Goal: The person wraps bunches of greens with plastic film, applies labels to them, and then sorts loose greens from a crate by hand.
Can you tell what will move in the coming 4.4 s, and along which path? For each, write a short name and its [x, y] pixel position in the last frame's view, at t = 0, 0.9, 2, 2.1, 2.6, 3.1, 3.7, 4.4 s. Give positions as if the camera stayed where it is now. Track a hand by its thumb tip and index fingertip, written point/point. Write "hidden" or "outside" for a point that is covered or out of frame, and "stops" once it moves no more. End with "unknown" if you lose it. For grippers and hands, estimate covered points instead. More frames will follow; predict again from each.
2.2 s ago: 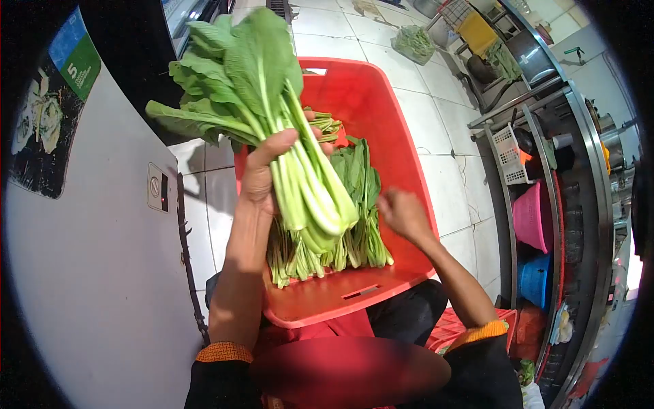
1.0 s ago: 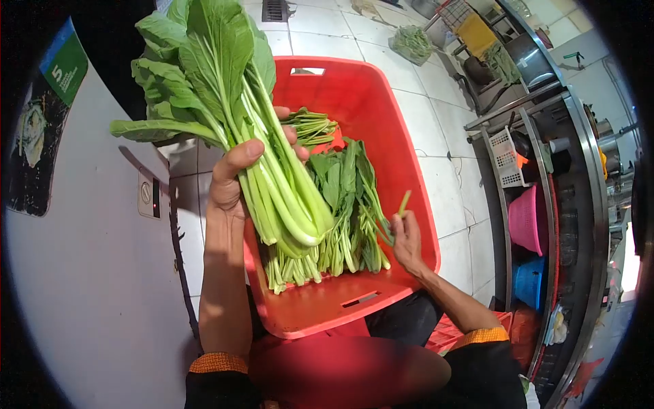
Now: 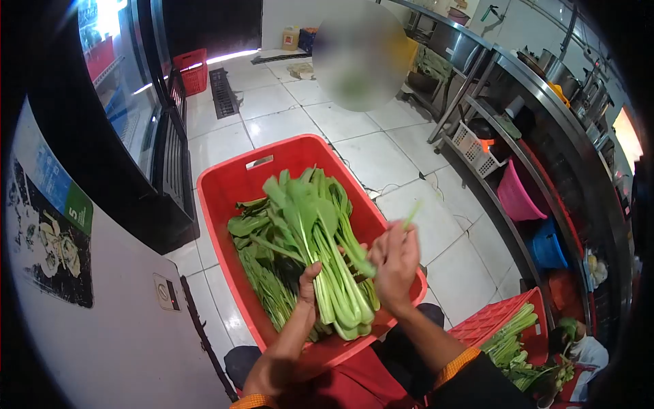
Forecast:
large bunch of leafy greens: [317, 247] [376, 197] [358, 182] [336, 185] [331, 159] [481, 214] [474, 212] [447, 244]
short green stem piece: [411, 216] [477, 283] hidden hidden hidden hidden hidden hidden
left hand: [318, 264]/[344, 245] [377, 231]/[378, 203] [347, 214]/[362, 199] [337, 220]/[355, 203] [384, 244]/[381, 220] [488, 275]/[478, 241] [473, 243]/[442, 193] [436, 304]/[433, 280]
right hand: [402, 226]/[391, 227] [475, 292]/[477, 283] outside [533, 391]/[534, 388] [350, 267]/[370, 207] [436, 287]/[436, 272] [451, 267]/[439, 241] [411, 320]/[412, 317]

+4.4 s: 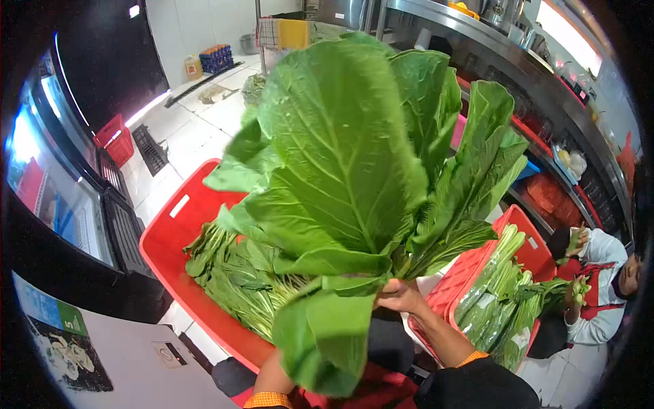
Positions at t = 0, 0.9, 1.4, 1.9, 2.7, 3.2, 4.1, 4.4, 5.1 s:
large bunch of leafy greens: [373, 215] [222, 221] [206, 232] [201, 221] [206, 217] [149, 276] [148, 291] [143, 292] [154, 275]
broad-leaved pale green stalk: hidden hidden hidden hidden hidden hidden [250, 295] [226, 278] [147, 201]
left hand: [378, 282]/[369, 257] [238, 240]/[268, 202] [219, 242]/[247, 201] [213, 235]/[231, 199] [220, 222]/[240, 204] [145, 310]/[161, 248] [141, 312]/[158, 261] [136, 321]/[150, 262] [155, 308]/[170, 251]
right hand: [371, 299]/[373, 295] [286, 313]/[292, 262] [291, 284]/[291, 267] [337, 318]/[315, 233] [275, 293]/[268, 217] [311, 274]/[319, 264] [275, 324]/[273, 321] [260, 280]/[255, 277] [222, 244]/[204, 234]

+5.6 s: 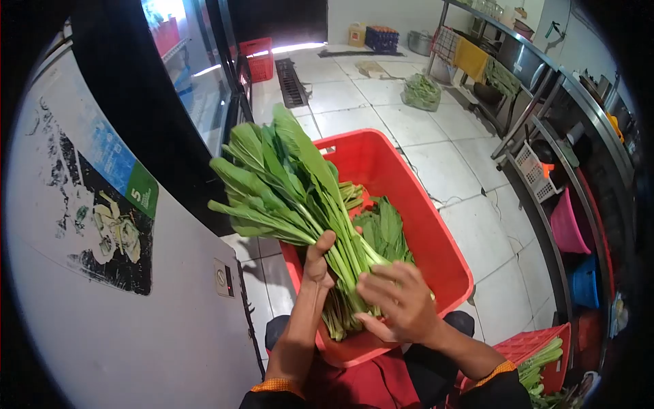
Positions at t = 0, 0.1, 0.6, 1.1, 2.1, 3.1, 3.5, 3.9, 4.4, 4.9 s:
large bunch of leafy greens: [312, 210] [317, 211] [358, 199] [304, 208] [279, 214] [279, 211] [276, 210] [255, 209] [262, 202] [327, 201]
broad-leaved pale green stalk: [325, 189] [337, 192] [364, 174] [302, 182] [272, 188] [272, 185] [268, 184] [243, 189] [250, 186] hidden
thin leafy green stalk: hidden hidden hidden hidden hidden [393, 252] [393, 235] [403, 204] [418, 203] [555, 263]
left hand: [325, 233]/[345, 214] [333, 228]/[350, 211] [374, 215]/[386, 189] [304, 225]/[320, 179] [272, 224]/[292, 184] [269, 219]/[292, 183] [264, 220]/[287, 183] [246, 236]/[264, 184] [255, 230]/[269, 184] [332, 214]/[341, 175]
right hand: [367, 310]/[371, 272] [358, 294]/[386, 229] [385, 268]/[380, 228] [410, 282]/[417, 275] [380, 293]/[392, 287] [404, 271]/[407, 280] [417, 258]/[420, 253] [436, 201]/[434, 197] [463, 189]/[459, 186] [588, 313]/[587, 309]

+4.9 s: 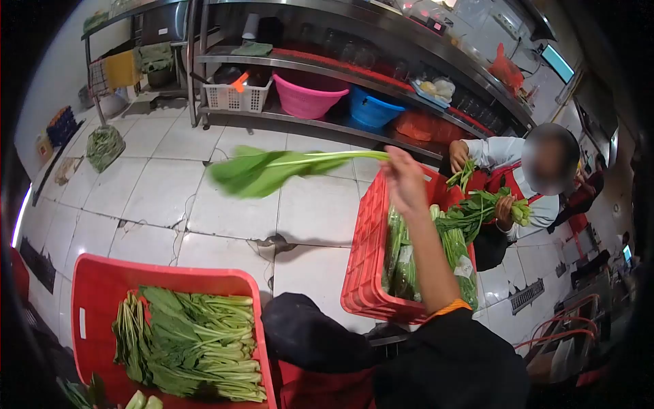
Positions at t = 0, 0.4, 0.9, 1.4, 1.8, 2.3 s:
large bunch of leafy greens: [107, 399] [100, 387] [92, 370] outside hidden hidden
thin leafy green stalk: [294, 164] [394, 146] [420, 170] hidden hidden hidden
curved leafy green stalk: hidden hidden hidden [194, 331] [201, 330] [156, 332]
left hand: [116, 408]/[89, 364] [117, 372]/[97, 326] [118, 389]/[95, 347] unknown
right hand: [393, 151]/[387, 148] [434, 165]/[431, 166] [448, 170]/[457, 178] [226, 338]/[228, 332] [238, 332]/[237, 324] [152, 303]/[145, 294]

